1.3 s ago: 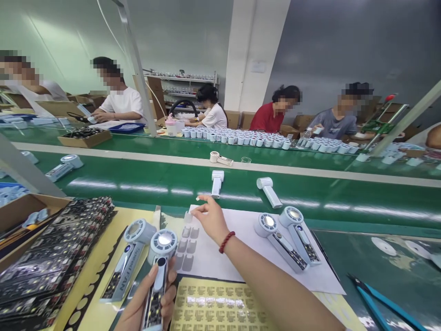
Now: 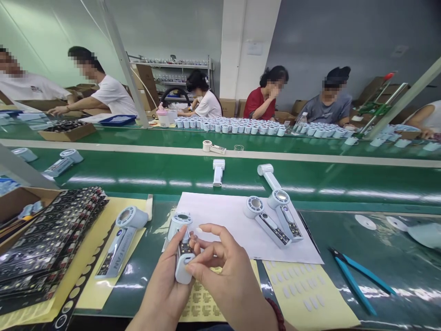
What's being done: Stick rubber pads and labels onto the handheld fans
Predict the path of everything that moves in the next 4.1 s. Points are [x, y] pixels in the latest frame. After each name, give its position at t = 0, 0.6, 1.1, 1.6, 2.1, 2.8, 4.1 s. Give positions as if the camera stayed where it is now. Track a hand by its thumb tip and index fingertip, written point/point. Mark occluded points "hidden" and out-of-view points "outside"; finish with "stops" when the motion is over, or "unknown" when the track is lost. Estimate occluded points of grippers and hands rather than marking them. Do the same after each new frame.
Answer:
light blue handheld fan: [182, 246] [185, 245] [200, 253] [214, 263] [215, 253] [197, 228] [216, 177]
light blue handheld fan: [121, 239] [121, 239] [121, 239] [121, 239] [121, 239] [121, 239] [126, 232]
translucent rubber pad: [183, 270] [186, 268] [191, 287] hidden hidden hidden hidden
left hand: [187, 232]/[188, 232] [188, 232]/[190, 232] [202, 243]/[207, 239] [225, 267]/[215, 256] [218, 245]/[216, 244] [198, 228]/[201, 220] [128, 243]/[119, 255]
right hand: [186, 271]/[194, 232] [189, 268]/[196, 234] [229, 246]/[236, 223] [248, 278]/[245, 286] [228, 280]/[232, 287] [199, 251]/[203, 257] [190, 222]/[182, 208]

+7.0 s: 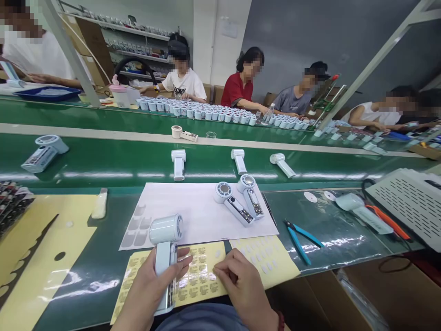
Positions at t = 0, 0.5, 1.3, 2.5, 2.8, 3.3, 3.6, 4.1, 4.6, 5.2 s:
light blue handheld fan: [165, 257] [163, 248] [139, 208] [170, 159] stops
light blue handheld fan: [45, 153] [45, 153] [45, 153] [80, 150] [90, 159] [125, 191] [135, 236] [134, 243] [145, 243] [165, 252]
translucent rubber pad: hidden hidden hidden hidden hidden [159, 222] [144, 272] [141, 267] [150, 271] hidden
left hand: [189, 257]/[181, 248] [170, 233]/[177, 231] [161, 223]/[163, 206] [84, 151]/[69, 152] unknown
right hand: [218, 269]/[214, 278] [181, 272]/[186, 275] [175, 205]/[174, 215] [148, 216]/[133, 207] [152, 217]/[134, 207] [165, 214]/[174, 194] [153, 262]/[166, 225] [150, 262]/[161, 224] [166, 251]/[184, 209] [217, 282]/[216, 288]

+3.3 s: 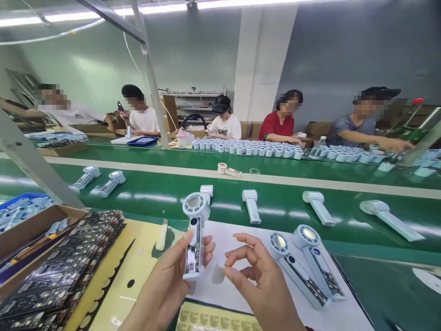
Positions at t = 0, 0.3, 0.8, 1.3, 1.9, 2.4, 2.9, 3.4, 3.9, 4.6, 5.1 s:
light blue handheld fan: [195, 234] [201, 291] [203, 302] [215, 307] [231, 322] [238, 324] [219, 289] [212, 272] [210, 261] [213, 185] [222, 203]
light blue handheld fan: [295, 268] [295, 268] [295, 268] [295, 268] [295, 268] [295, 268] [295, 268] [295, 268] [295, 268] [295, 268] [276, 244]
translucent rubber pad: [218, 273] outside outside outside hidden hidden hidden hidden hidden hidden hidden
left hand: [193, 233]/[201, 232] [206, 269]/[204, 267] [207, 271]/[205, 274] [211, 282]/[216, 276] [241, 324]/[230, 304] [243, 308]/[236, 300] [209, 263]/[215, 258] [207, 259]/[214, 257] [206, 252]/[215, 252] [220, 191]/[214, 181] [279, 247]/[280, 229]
right hand: [224, 265]/[230, 239] outside/[225, 279] [213, 329]/[221, 276] [227, 318]/[241, 262] outside outside [219, 318]/[225, 327] [216, 300]/[221, 289] [210, 290]/[222, 232] [193, 269]/[194, 255] unknown

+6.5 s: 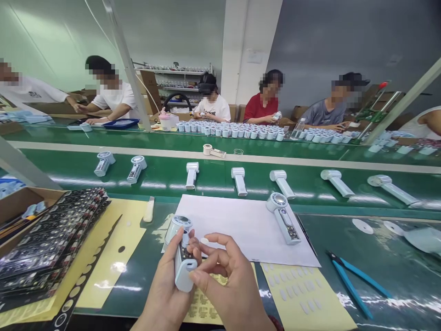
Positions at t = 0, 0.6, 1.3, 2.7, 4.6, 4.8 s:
light blue handheld fan: [183, 252] [191, 255] [199, 271] [197, 228] [196, 173] [196, 173]
light blue handheld fan: [136, 168] [136, 168] [136, 168] [136, 168] [167, 168] [167, 166]
left hand: [186, 235]/[192, 232] [194, 241]/[199, 235] [218, 275]/[212, 258] [195, 214]/[205, 218] [171, 167]/[167, 168] [177, 167]/[178, 170]
right hand: [192, 277]/[203, 243] [190, 278]/[217, 225] [234, 261]/[232, 271] [202, 242]/[203, 249] [184, 244]/[173, 229] [184, 250]/[173, 231]

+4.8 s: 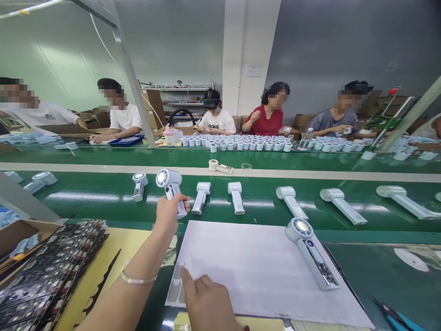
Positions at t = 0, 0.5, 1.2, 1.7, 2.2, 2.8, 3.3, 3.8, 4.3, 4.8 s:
light blue handheld fan: [172, 190] [165, 290] outside outside outside outside [212, 308] [206, 271] [199, 194] [202, 197]
light blue handheld fan: [140, 186] [140, 186] [140, 186] [140, 186] [140, 186] [140, 186] [140, 186] [140, 186] [140, 186] [172, 183]
translucent rubber pad: hidden [196, 328] outside outside hidden hidden hidden hidden hidden hidden
left hand: [184, 191]/[185, 194] [170, 264]/[179, 255] [199, 280]/[198, 284] [205, 290]/[204, 286] outside/[227, 310] [229, 300]/[226, 289] [205, 270]/[208, 261] [204, 249]/[212, 248] [199, 188]/[198, 189] [175, 183]/[171, 183]
right hand: [193, 296]/[179, 271] [200, 324]/[211, 276] outside/[215, 300] outside/[221, 279] outside outside outside [225, 269]/[225, 281] [197, 298]/[182, 256] [186, 277]/[176, 252]

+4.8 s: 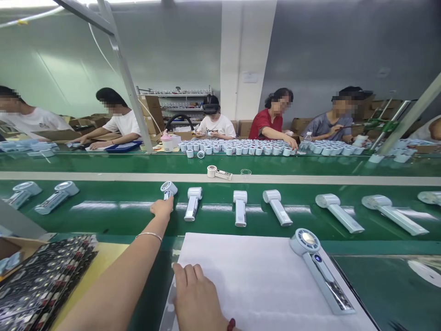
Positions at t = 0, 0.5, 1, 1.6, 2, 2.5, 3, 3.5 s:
light blue handheld fan: [168, 193] [164, 239] outside outside outside outside outside outside
translucent rubber pad: hidden [182, 271] outside outside outside hidden hidden hidden
left hand: [173, 190]/[168, 191] [163, 223]/[179, 221] [201, 305]/[199, 302] [198, 310]/[196, 319] [203, 319]/[202, 326] outside outside [209, 308]/[212, 293]
right hand: [184, 298]/[173, 268] [187, 284]/[184, 255] outside/[217, 312] outside/[211, 311] outside/[223, 297] outside outside outside

